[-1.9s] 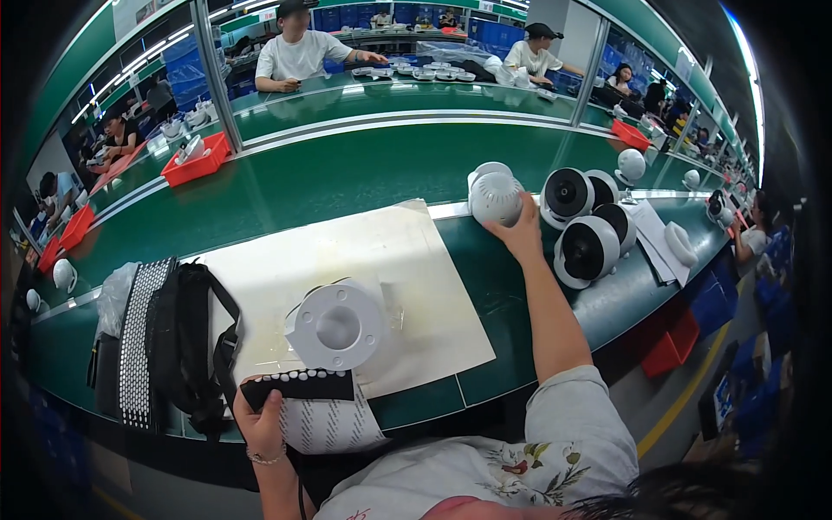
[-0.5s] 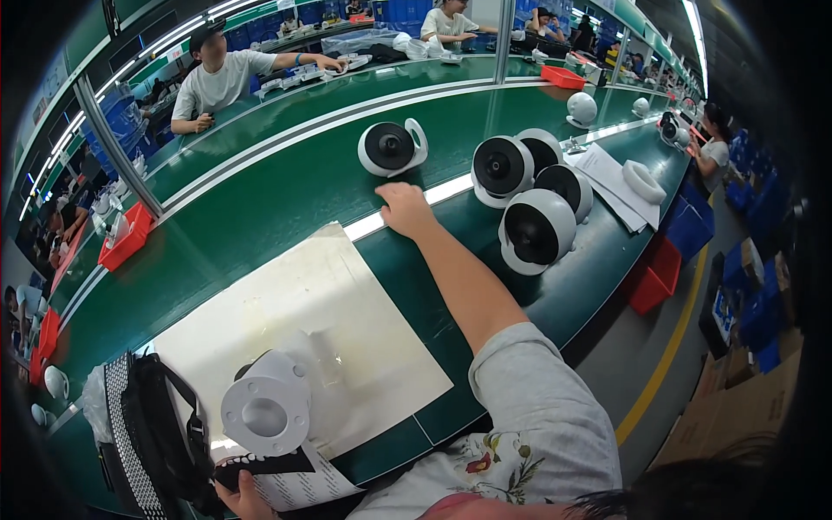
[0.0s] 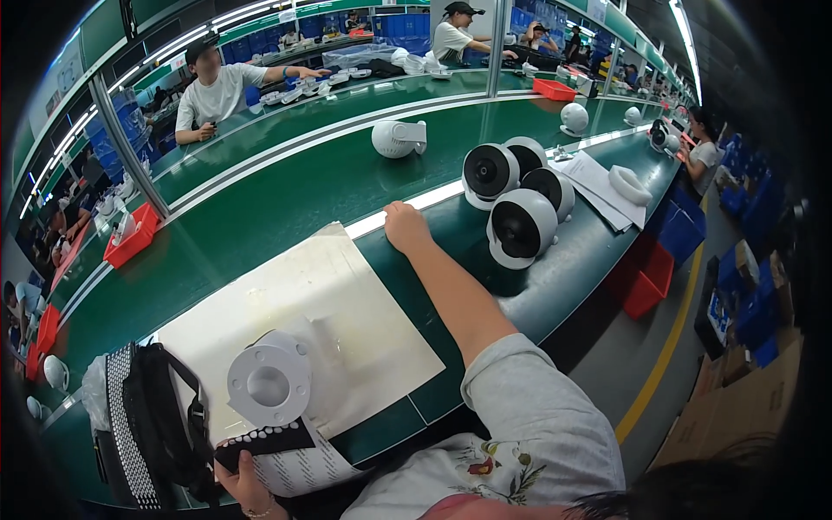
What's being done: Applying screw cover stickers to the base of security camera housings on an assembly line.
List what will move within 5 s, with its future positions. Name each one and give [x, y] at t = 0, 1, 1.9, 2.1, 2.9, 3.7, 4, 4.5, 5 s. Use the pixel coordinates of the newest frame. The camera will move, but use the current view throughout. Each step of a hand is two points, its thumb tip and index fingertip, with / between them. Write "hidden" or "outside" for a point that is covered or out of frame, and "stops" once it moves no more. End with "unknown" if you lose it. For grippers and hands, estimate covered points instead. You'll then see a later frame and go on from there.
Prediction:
sheet of black dot stickers: [277, 452] [290, 450] [294, 459] [293, 457] [325, 454] [343, 437] [349, 437] stops
left hand: [240, 451]/[226, 442] [280, 464]/[257, 456] [281, 465]/[274, 467] [283, 463]/[280, 466] [334, 454]/[320, 454] [324, 441]/[305, 444] [330, 437]/[311, 439] [336, 437]/[318, 435] [333, 434]/[314, 432]
right hand: [387, 220]/[386, 215] [316, 422]/[294, 403] [320, 439]/[284, 421] [316, 435]/[292, 429] [324, 441]/[272, 396] [282, 345]/[248, 289] [289, 346]/[248, 330] [300, 367]/[252, 349] [261, 369]/[228, 344]

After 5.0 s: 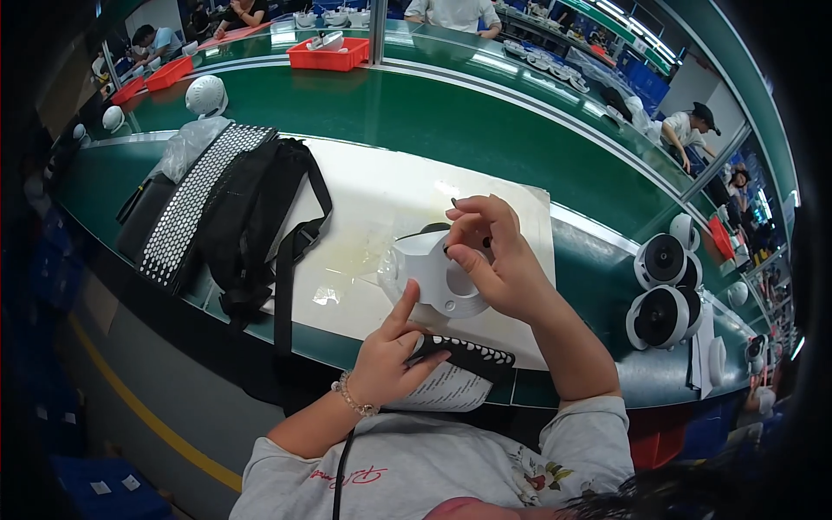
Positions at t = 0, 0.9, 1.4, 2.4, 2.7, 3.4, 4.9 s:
white round security camera: [446, 272] [448, 272] [449, 272] [453, 268] [461, 266] [565, 163] [660, 213]
white round security camera: [660, 260] [660, 260] [660, 260] [660, 260] [660, 260] [660, 260] [447, 270]
sheet of black dot stickers: [455, 368] [453, 365] [448, 364] [452, 365] [454, 370] [416, 368] [416, 373]
left hand: [441, 354]/[424, 339] [440, 351]/[420, 344] [439, 348]/[415, 344] [436, 346]/[409, 346] [434, 352]/[411, 350] [393, 354]/[385, 327] [395, 355]/[386, 347]
right hand: [458, 255]/[457, 210] [455, 310]/[456, 305] [467, 336]/[460, 321] [491, 308]/[497, 289] [478, 299]/[470, 279] [534, 193]/[538, 189] [440, 251]/[425, 219]

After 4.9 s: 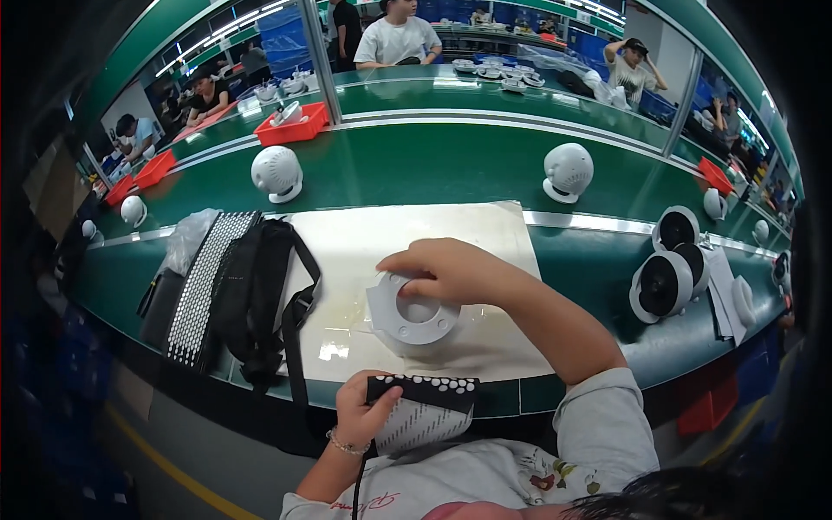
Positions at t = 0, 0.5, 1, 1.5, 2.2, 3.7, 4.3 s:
sheet of black dot stickers: [421, 402] [427, 369] [420, 375] [418, 380] [429, 386] [450, 395] [451, 395]
left hand: [397, 390]/[390, 384] [392, 369]/[385, 360] [394, 384]/[378, 377] [391, 385]/[377, 381] [407, 392]/[391, 390] [432, 391]/[426, 378] [434, 390]/[426, 378]
right hand: [410, 289]/[392, 264] [461, 379]/[476, 326] [474, 360]/[475, 329] [469, 360]/[471, 345] [466, 382]/[475, 370] [451, 289]/[428, 255] [415, 281]/[409, 241]

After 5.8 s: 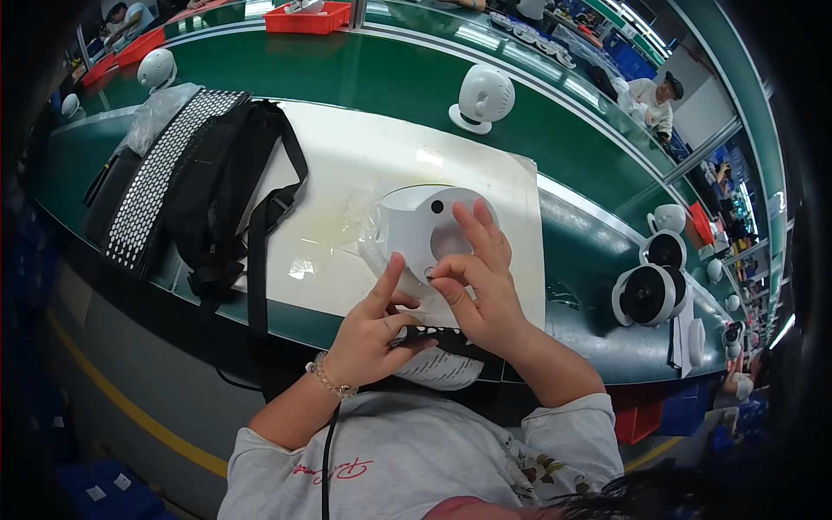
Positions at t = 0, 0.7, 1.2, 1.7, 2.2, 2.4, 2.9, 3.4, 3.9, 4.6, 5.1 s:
white round security camera: [435, 238] [438, 241] [438, 240] [435, 238] [437, 234] [436, 235] [433, 232] [431, 231] [470, 206] [612, 134] [612, 134]
white round security camera: [484, 97] [484, 97] [484, 97] [484, 97] [484, 97] [484, 97] [484, 97] [484, 97] [484, 97] [484, 97] [625, 153]
sheet of black dot stickers: [439, 350] [441, 348] [436, 349] [433, 348] [437, 344] [438, 345] [436, 344] [435, 346] [381, 349] [354, 356] [359, 348]
left hand: [424, 341]/[420, 326] [427, 334]/[414, 320] [423, 333]/[410, 323] [418, 335]/[407, 321] [419, 334]/[397, 325] [418, 335]/[397, 327] [417, 335]/[397, 324] [417, 338]/[401, 323] [355, 354]/[343, 339] [331, 355]/[317, 340] [336, 342]/[321, 333]
right hand: [436, 283]/[439, 278] [446, 296]/[431, 273] [442, 306]/[432, 282] [456, 318]/[456, 315] [474, 286]/[477, 279] [473, 283]/[474, 274] [475, 289]/[475, 275] [478, 301]/[479, 268] [456, 249]/[455, 230] [509, 152]/[512, 152] [584, 182]/[588, 176]

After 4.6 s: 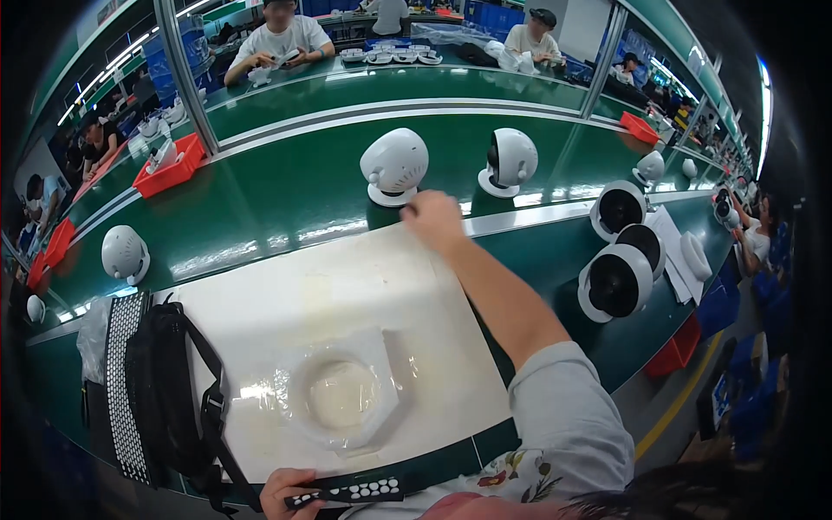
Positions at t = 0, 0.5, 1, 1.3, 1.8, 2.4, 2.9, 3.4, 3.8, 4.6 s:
white round security camera: [510, 160] [517, 159] [357, 383] [333, 404] [330, 397] stops
sheet of black dot stickers: [347, 493] [347, 487] [348, 481] [352, 488] [362, 480] [356, 483] [379, 494] stops
left hand: [326, 502]/[311, 492] [324, 490]/[310, 487] [328, 487]/[315, 475] [329, 493]/[321, 481] [336, 491]/[314, 473] [331, 502]/[310, 483] [361, 492]/[345, 490] [367, 484]/[355, 485] stops
right hand: [409, 211]/[413, 207] [502, 190]/[503, 182] [368, 326]/[345, 280] [329, 367]/[313, 327] [404, 455]/[393, 422] [403, 454]/[398, 443] [408, 487]/[393, 483] [400, 479]/[388, 477] [399, 480]/[391, 472] [402, 484]/[384, 470]

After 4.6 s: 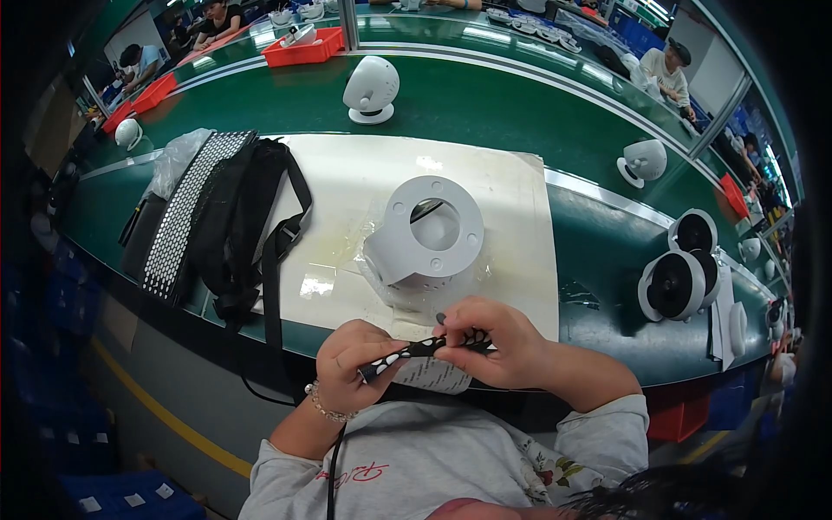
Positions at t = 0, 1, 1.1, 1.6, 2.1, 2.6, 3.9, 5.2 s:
white round security camera: [428, 234] [426, 234] [426, 234] [420, 238] [415, 243] [409, 249] [411, 239] [417, 239]
sheet of black dot stickers: [424, 354] [443, 340] [439, 338] [436, 340] [435, 343] [437, 345] [436, 343] [425, 351]
left hand: [405, 357]/[401, 342] [423, 332]/[417, 317] [423, 324]/[418, 312] [415, 325]/[410, 318] [416, 329]/[408, 323] [417, 327]/[409, 320] [414, 328]/[404, 321] [414, 334]/[389, 324]
right hand: [444, 359]/[446, 324] [467, 204]/[493, 132] [455, 188]/[471, 117] [452, 197]/[450, 135] [474, 230]/[452, 193] [420, 223]/[399, 174] [446, 278]/[447, 273] [448, 315]/[451, 310]

